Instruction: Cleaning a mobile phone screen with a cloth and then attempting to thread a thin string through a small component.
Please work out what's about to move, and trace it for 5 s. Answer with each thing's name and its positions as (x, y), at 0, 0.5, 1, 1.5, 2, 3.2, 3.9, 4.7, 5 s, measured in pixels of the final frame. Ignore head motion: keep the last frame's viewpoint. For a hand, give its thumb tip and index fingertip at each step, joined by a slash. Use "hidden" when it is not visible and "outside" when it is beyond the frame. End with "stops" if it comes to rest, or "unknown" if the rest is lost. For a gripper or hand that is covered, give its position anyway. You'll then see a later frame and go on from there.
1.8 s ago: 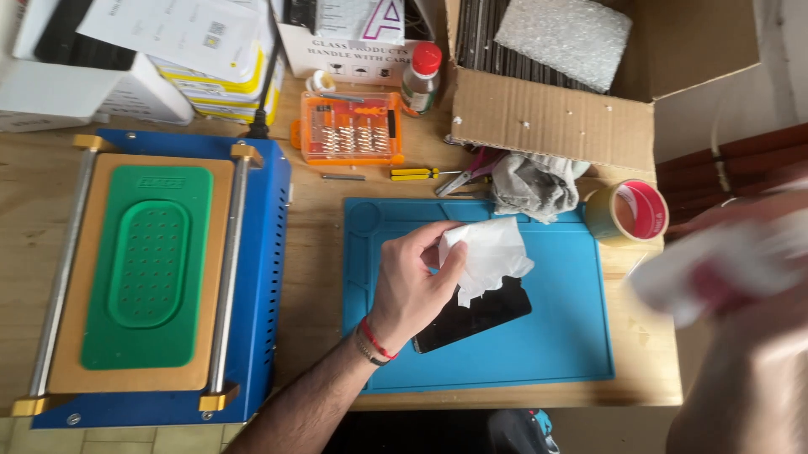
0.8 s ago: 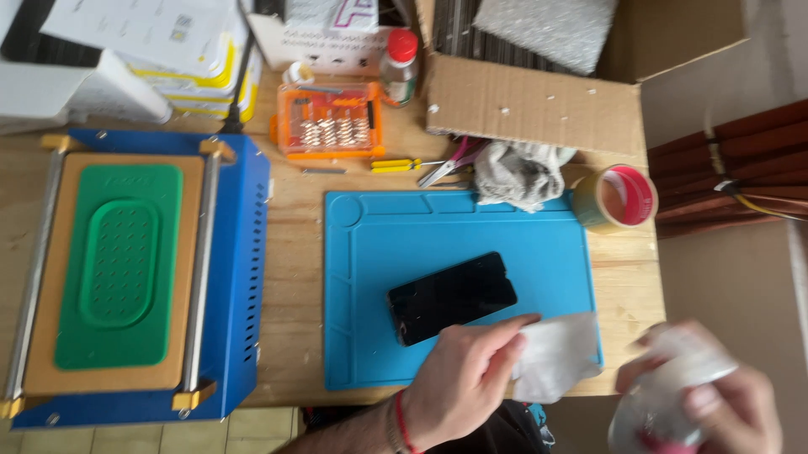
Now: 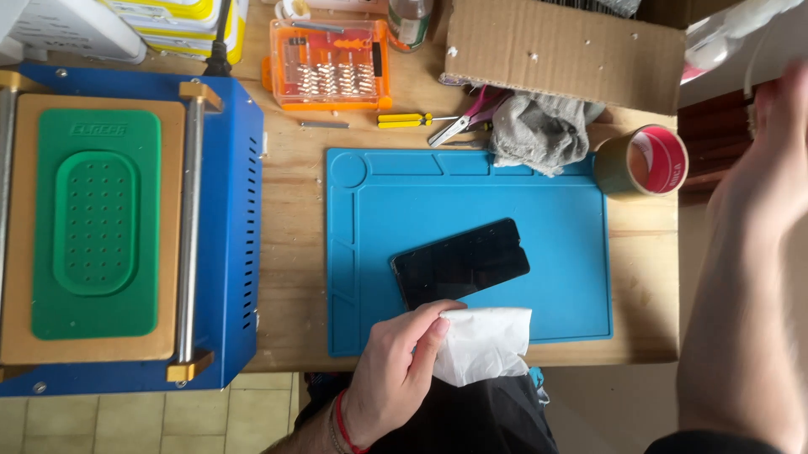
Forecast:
white cleaning wipe: (484, 343) (548, 315) (478, 267) (435, 267) (507, 238) (420, 304) (398, 281) (427, 244) (495, 233)
left hand: (443, 321)/(463, 310) (451, 327)/(435, 278) (412, 312)/(382, 227) (415, 312)/(385, 226) (412, 308)/(385, 228) (391, 268)/(380, 199) (364, 257)/(348, 198) (389, 265)/(393, 226) (357, 272)/(377, 227)
right hand: (779, 82)/(770, 70) (553, 320)/(563, 352) (451, 331)/(467, 255) (422, 347)/(432, 255) (459, 318)/(495, 234) (401, 409)/(405, 308) (372, 389)/(389, 272) (414, 276)/(424, 232) (522, 239)/(492, 226)

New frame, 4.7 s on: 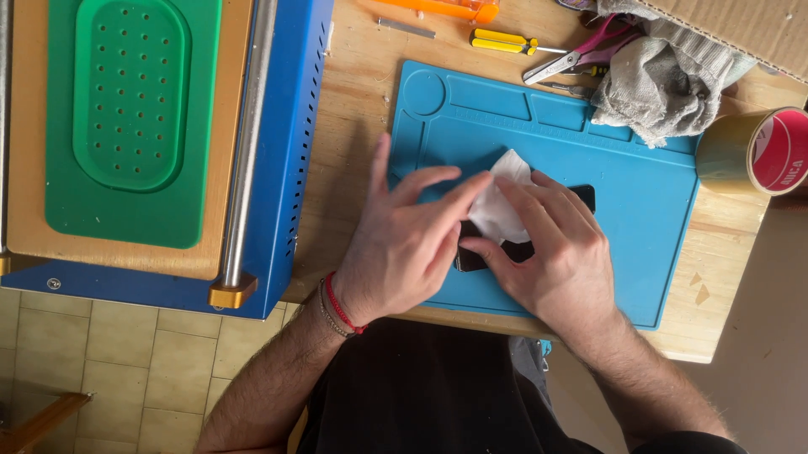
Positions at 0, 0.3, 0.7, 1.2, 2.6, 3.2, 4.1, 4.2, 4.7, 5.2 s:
white cleaning wipe: (502, 199) (591, 202) (495, 253) (578, 216) (495, 258) (497, 268) (565, 260) (597, 254) (594, 249) (540, 224)
left hand: (460, 216)/(482, 172) (424, 217)/(467, 169) (423, 264)/(455, 212) (416, 269)/(450, 225) (430, 273)/(471, 225) (422, 266)/(469, 220) (419, 262)/(466, 220) stops
right hand: (478, 233)/(503, 185) (621, 214)/(595, 193) (506, 281)/(468, 261) (604, 257)/(562, 216) (495, 292)/(466, 266) (491, 296)/(469, 279) (567, 287)/(542, 257) (600, 282)/(573, 248) (600, 286)/(569, 242) (555, 257)/(524, 219)

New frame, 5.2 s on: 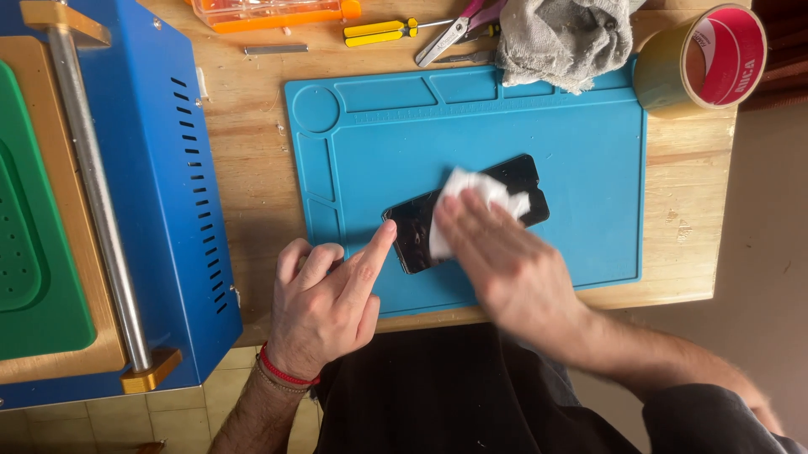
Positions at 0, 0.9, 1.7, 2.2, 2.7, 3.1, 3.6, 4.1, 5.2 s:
white cleaning wipe: (472, 207) (500, 208) (448, 254) (524, 167) (441, 229) (430, 270) (461, 193) (426, 218) (541, 202)
left hand: (354, 275)/(389, 224) (355, 271)/(388, 223) (360, 270)/(387, 218) (357, 268)/(389, 219) (354, 271)/(389, 223) (352, 270)/(387, 218) (350, 265)/(385, 213) (350, 267)/(385, 216) (506, 219)/(515, 152)
right hand: (497, 237)/(454, 207) (530, 257)/(479, 210) (401, 353)/(414, 250) (514, 201)/(506, 163) (464, 246)/(437, 221) (458, 281)/(445, 261) (504, 204)/(470, 183) (436, 232)/(420, 219) (582, 203)/(539, 187)

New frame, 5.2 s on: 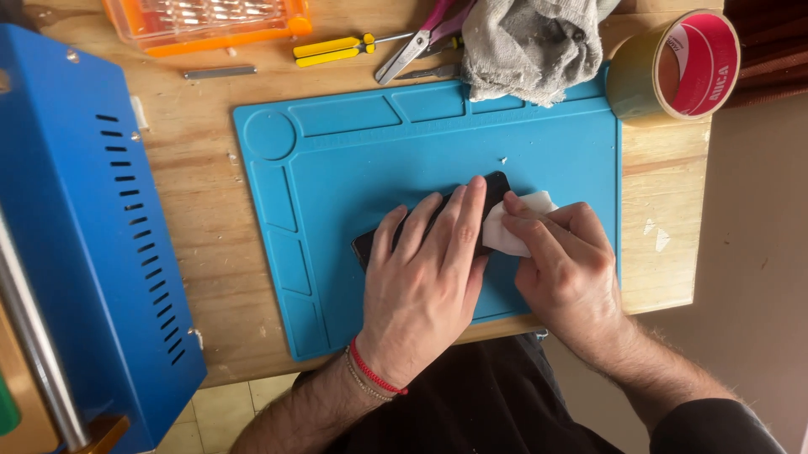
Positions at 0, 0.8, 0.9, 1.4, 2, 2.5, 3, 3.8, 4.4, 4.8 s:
white cleaning wipe: (513, 223) (541, 229) (539, 228) (540, 228) (554, 197) (530, 201) (511, 217) (545, 380) (645, 399) hidden
black smartphone: (436, 227) (437, 232) (438, 230) (438, 231) (442, 223) (436, 223) (438, 228) (445, 242) stops
left hand: (477, 244)/(480, 180) (480, 250)/(500, 186) (479, 250)/(501, 187) (480, 249)/(502, 187) (479, 247)/(496, 179) (474, 243)/(490, 180) (469, 256)/(465, 179) (539, 400)/(549, 360) outside/(565, 371) (450, 298)/(427, 222)
right hand: (555, 224)/(511, 208) (555, 240)/(517, 204) (554, 239)/(516, 201) (552, 235)/(515, 201) (575, 194)/(557, 189) (552, 209)/(514, 191) (536, 246)/(510, 222) (527, 388)/(546, 395) (612, 422)/(604, 423) (505, 359)/(512, 365)

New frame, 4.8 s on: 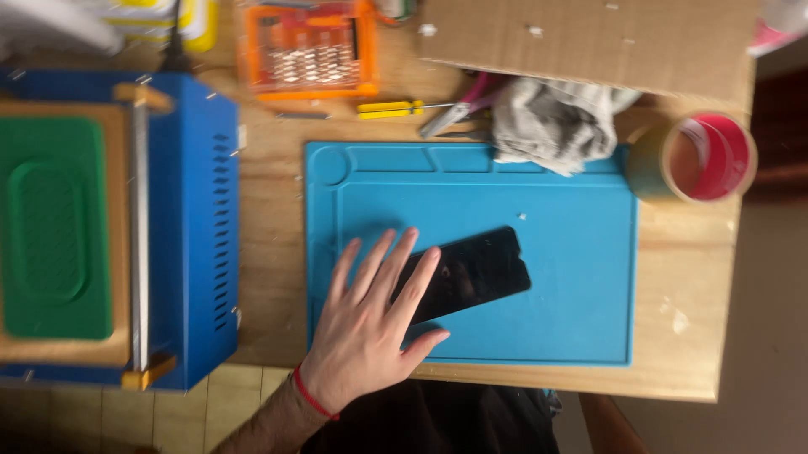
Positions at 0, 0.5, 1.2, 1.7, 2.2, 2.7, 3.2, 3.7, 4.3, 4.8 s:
black smartphone: (457, 276) (444, 286) stops
slim silver metal tool shaft: (302, 113) (302, 113) (366, 134) (428, 153) (449, 171) (452, 165) (460, 166) (462, 166) (447, 161) (460, 167)
left hand: (452, 328)/(441, 256) (405, 275)/(412, 237) (278, 96)/(286, 94) (422, 150)/(435, 150) (444, 165)/(448, 161) (451, 171)/(442, 191) (447, 172)/(449, 168) (450, 170)/(460, 151) (441, 167)/(441, 163) (450, 169)/(436, 172)
right hand: (518, 427)/(525, 437) (542, 383)/(549, 396) (586, 389)/(588, 407) (526, 183)/(505, 194) (466, 151)/(471, 190) (454, 159)/(459, 180) (449, 173)/(463, 163) (470, 152)/(477, 171) (470, 149)/(479, 166) (471, 149)/(483, 159)

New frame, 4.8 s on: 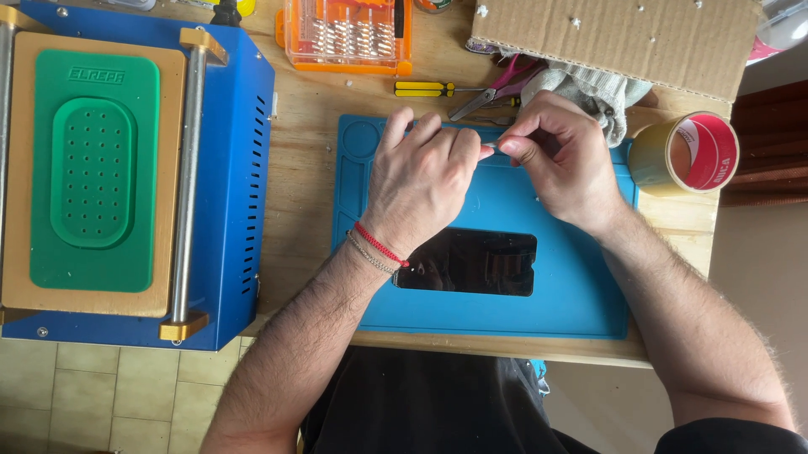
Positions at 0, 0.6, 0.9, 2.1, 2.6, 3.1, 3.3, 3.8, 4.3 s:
slim silver metal tool shaft: (486, 148) (486, 149) (487, 154) (455, 128) (481, 139) (474, 133) (480, 139) (488, 151) (490, 152)
tiny metal tool tip: hidden (500, 148) (506, 151) (477, 183) (477, 183) (489, 170) (494, 164) (507, 150) (509, 150)
left hand: (483, 146)/(467, 149) (474, 150)/(474, 156) (488, 158)/(480, 153) (447, 120)/(442, 135) (451, 138)/(471, 143) (452, 142)/(468, 130) (454, 135)/(465, 147) (464, 145)/(474, 159) (461, 145)/(471, 163)
right hand: (500, 130)/(509, 141) (493, 140)/(503, 140) (494, 142)/(506, 144) (504, 212)/(510, 201) (511, 175)/(509, 161) (489, 176)/(487, 169) (506, 163)/(519, 136) (498, 161)/(512, 142) (497, 163)/(514, 143)

